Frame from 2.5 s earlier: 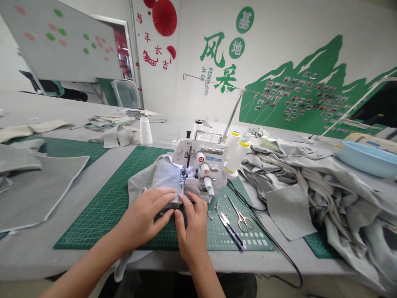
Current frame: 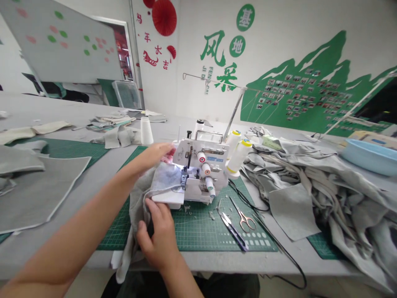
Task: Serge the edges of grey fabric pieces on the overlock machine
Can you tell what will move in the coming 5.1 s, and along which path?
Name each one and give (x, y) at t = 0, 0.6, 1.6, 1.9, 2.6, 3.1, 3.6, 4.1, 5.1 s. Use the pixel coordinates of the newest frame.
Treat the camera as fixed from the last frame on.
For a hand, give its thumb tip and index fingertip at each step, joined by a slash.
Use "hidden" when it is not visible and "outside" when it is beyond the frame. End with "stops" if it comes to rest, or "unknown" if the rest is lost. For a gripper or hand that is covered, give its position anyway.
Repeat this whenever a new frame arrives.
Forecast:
grey fabric piece: (149, 189) (151, 191) (142, 206) (138, 215) (140, 230) (142, 232) (145, 216) (146, 217) (147, 232)
left hand: (178, 146)/(177, 155) (194, 134)/(197, 146) (176, 172)/(174, 176) (170, 191)/(181, 190) (172, 204)/(181, 194) (174, 202)/(181, 185) (170, 156)/(169, 149) (180, 135)/(191, 149) (173, 203)/(178, 198)
right hand: (143, 226)/(145, 198) (137, 232)/(142, 197) (139, 234)/(143, 201) (148, 227)/(146, 211) (161, 226)/(154, 230) (168, 218)/(171, 199) (170, 215)/(170, 199) (171, 216)/(170, 200) unknown

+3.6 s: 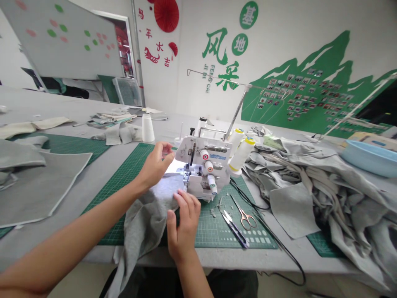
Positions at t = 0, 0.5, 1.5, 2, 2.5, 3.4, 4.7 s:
grey fabric piece: (149, 211) (150, 212) (150, 227) (151, 230) (150, 227) (150, 209) (152, 197)
left hand: (173, 153)/(172, 145) (184, 131)/(194, 145) (176, 199)/(181, 194) (176, 201)/(181, 195) (172, 196)/(184, 196) (173, 201)/(185, 195) (174, 226)/(185, 201)

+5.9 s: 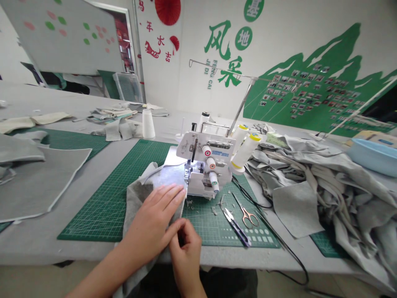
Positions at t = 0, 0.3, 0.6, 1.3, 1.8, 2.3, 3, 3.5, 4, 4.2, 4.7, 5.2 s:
grey fabric piece: (152, 192) (152, 192) (153, 190) (152, 188) (156, 186) (158, 183) (160, 182) (161, 180) (162, 178) stops
left hand: (180, 214)/(188, 192) (175, 228)/(186, 202) (176, 223)/(187, 197) (181, 209)/(187, 187) (177, 224)/(188, 198) (179, 215)/(188, 192) (177, 228)/(184, 201) (181, 227)/(186, 197) (182, 218)/(188, 192) (183, 214)/(188, 189) (179, 220)/(186, 196) (178, 223)/(186, 198)

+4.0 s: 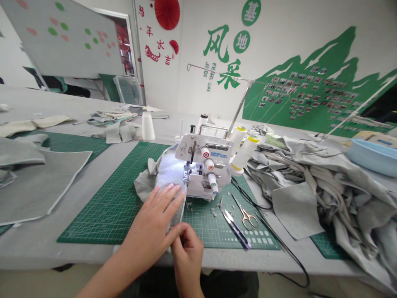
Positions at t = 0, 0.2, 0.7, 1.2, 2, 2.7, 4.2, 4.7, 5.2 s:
grey fabric piece: (161, 180) (161, 179) (162, 179) (162, 179) (161, 176) (162, 178) (162, 174) (162, 172) (160, 169)
left hand: (182, 220)/(187, 194) (182, 216)/(187, 191) (178, 221)/(185, 198) (178, 224)/(185, 199) (182, 214)/(186, 190) (172, 227)/(183, 206) (168, 207)/(180, 199) (170, 205)/(181, 199) (172, 198)/(184, 193)
right hand: (174, 228)/(173, 243) (174, 227)/(176, 243) (172, 230)/(171, 241) (173, 228)/(171, 241) (177, 219)/(174, 233) (176, 216)/(172, 213) (180, 213)/(178, 199) (180, 215)/(179, 198) (228, 220)/(234, 210)

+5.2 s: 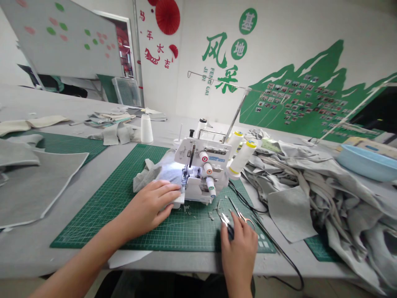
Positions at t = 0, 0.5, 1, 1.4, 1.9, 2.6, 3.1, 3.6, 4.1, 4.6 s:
grey fabric piece: (160, 172) (159, 170) (159, 169) (157, 168) (151, 166) stops
dark-handled thread snips: (228, 227) (231, 231) (231, 232) (237, 236) (205, 232) (175, 199) (174, 197) (176, 188) (171, 176) (171, 177)
left hand: (171, 202)/(183, 197) (174, 204)/(183, 189) (177, 204)/(182, 185) (176, 191)/(183, 182) (178, 170)/(179, 166) (175, 172)/(176, 174) (178, 168)/(174, 166) (168, 177)/(167, 179) (171, 174)/(172, 168) (168, 176)/(167, 182)
right hand: (225, 223)/(231, 214) (226, 227)/(228, 227) (227, 228)/(228, 229) (233, 231)/(234, 231) (206, 232)/(201, 222) (179, 198)/(180, 190) (178, 196)/(179, 189) (180, 192)/(179, 186) (179, 178)/(177, 178) (176, 180)/(175, 177)

